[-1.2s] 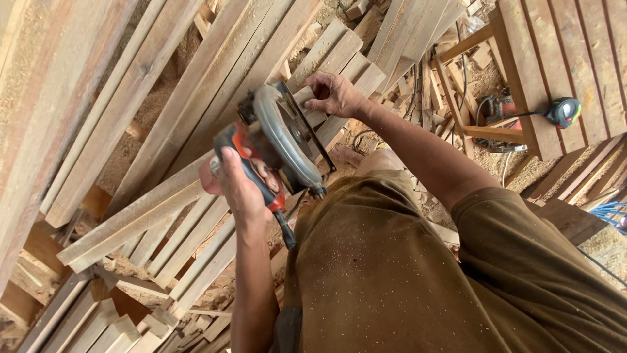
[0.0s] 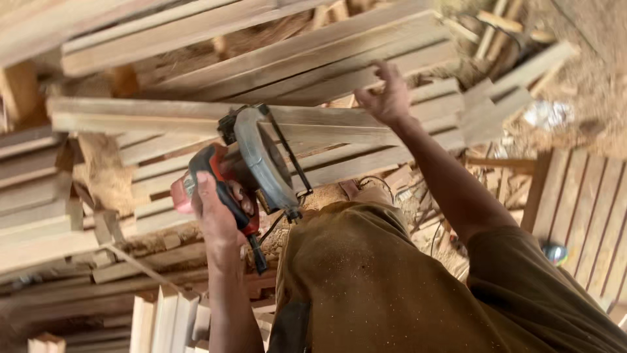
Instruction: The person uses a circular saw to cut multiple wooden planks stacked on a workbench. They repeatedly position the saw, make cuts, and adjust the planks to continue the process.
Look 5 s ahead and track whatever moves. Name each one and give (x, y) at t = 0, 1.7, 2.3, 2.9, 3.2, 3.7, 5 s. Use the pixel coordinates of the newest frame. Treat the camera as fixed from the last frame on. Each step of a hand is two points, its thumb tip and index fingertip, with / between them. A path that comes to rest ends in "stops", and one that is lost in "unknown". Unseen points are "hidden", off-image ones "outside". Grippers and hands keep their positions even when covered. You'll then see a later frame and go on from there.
red and grey circular saw: (240, 175) (142, 274) (139, 272) (153, 243) (158, 236) (190, 216) (192, 206)
long stepped wooden plank with saw kerfs: (225, 118) hidden (368, 119) (366, 131) (359, 139) (352, 148) (341, 160)
left hand: (199, 177)/(219, 160) (84, 312)/(105, 283) (81, 308)/(107, 273) (96, 269)/(122, 234) (119, 253)/(148, 224) (154, 214)/(184, 213) (156, 208)/(182, 208)

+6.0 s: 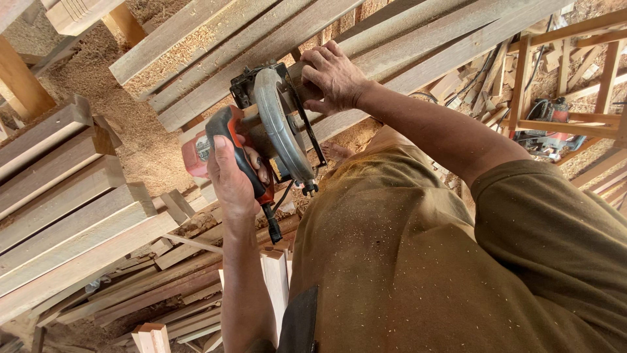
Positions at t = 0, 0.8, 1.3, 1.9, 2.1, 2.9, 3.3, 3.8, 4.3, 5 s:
red and grey circular saw: (255, 132) (252, 127) (241, 103) (261, 154) (258, 143) (225, 146) (206, 194) (253, 178) (361, 115) (414, 95)
long stepped wooden plank with saw kerfs: (411, 44) (413, 46) (413, 42) (415, 40) (417, 41) (437, 28) (360, 20) (307, 37) (264, 54) (290, 64)
left hand: (217, 141)/(243, 142) (209, 131)/(238, 135) (190, 94)/(221, 103) (223, 160)/(244, 144) (220, 148)/(238, 129) (178, 158)/(210, 141) (165, 230)/(177, 190) (210, 211)/(227, 181) (329, 130)/(339, 121) (385, 92)/(392, 97)
right hand: (307, 105)/(307, 78) (309, 108)/(308, 83) (309, 105)/(306, 81) (310, 105)/(310, 80) (312, 105)/(312, 78) (395, 79)/(376, 23) (310, 63)/(300, 5) outside (451, 56)/(449, 53) (423, 77)/(425, 55)

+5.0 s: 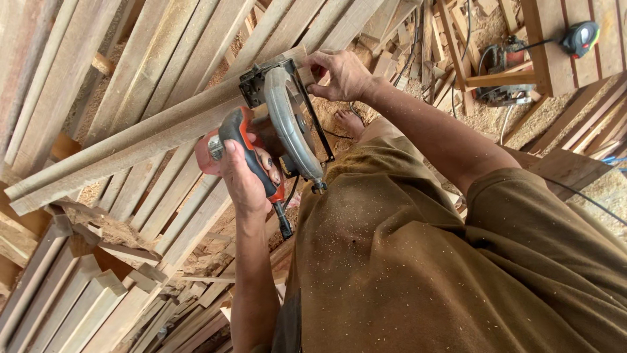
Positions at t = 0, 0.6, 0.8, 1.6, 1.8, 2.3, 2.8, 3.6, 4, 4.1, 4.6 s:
red and grey circular saw: (266, 127) (263, 122) (263, 121) (259, 114) (260, 110) (256, 82) (263, 108) (234, 58) (183, 162) (153, 202) (143, 285)
long stepped wooden plank with saw kerfs: (167, 132) (164, 132) (164, 132) (164, 129) (165, 128) (169, 127) (170, 123) (164, 127) (148, 130) (121, 134) (136, 127)
left hand: (223, 143)/(252, 135) (227, 136)/(220, 128) (226, 133)/(224, 124) (222, 129)/(227, 124) (219, 123)/(246, 123) (210, 80)/(239, 86) (214, 112)/(243, 111) (174, 47)/(210, 60) (111, 193)/(151, 165) (95, 246)/(123, 201) (112, 326)/(122, 292)
right hand: (311, 86)/(303, 65) (311, 87)/(305, 65) (313, 87)/(307, 66) (312, 88)/(307, 68) (314, 88)/(309, 67) (320, 86)/(314, 64) (317, 84)/(310, 60) (314, 85)/(313, 62) (307, 78)/(304, 37) (278, 91)/(262, 41) (210, 122)/(170, 93)

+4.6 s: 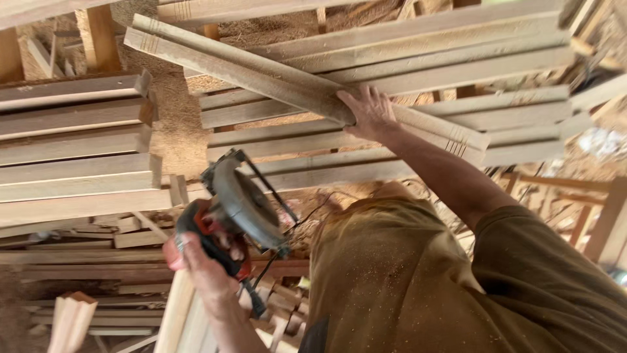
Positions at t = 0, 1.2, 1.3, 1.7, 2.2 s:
red and grey circular saw: (230, 216) (282, 223) (287, 217) (289, 208) (281, 233)
long stepped wooden plank with saw kerfs: (309, 93) (374, 2) outside stops
left hand: (189, 231)/(201, 205) (240, 258)/(251, 233) (242, 259)/(251, 235) (251, 240)/(257, 215) (242, 266)/(255, 245)
right hand: (345, 132)/(340, 90) outside unknown

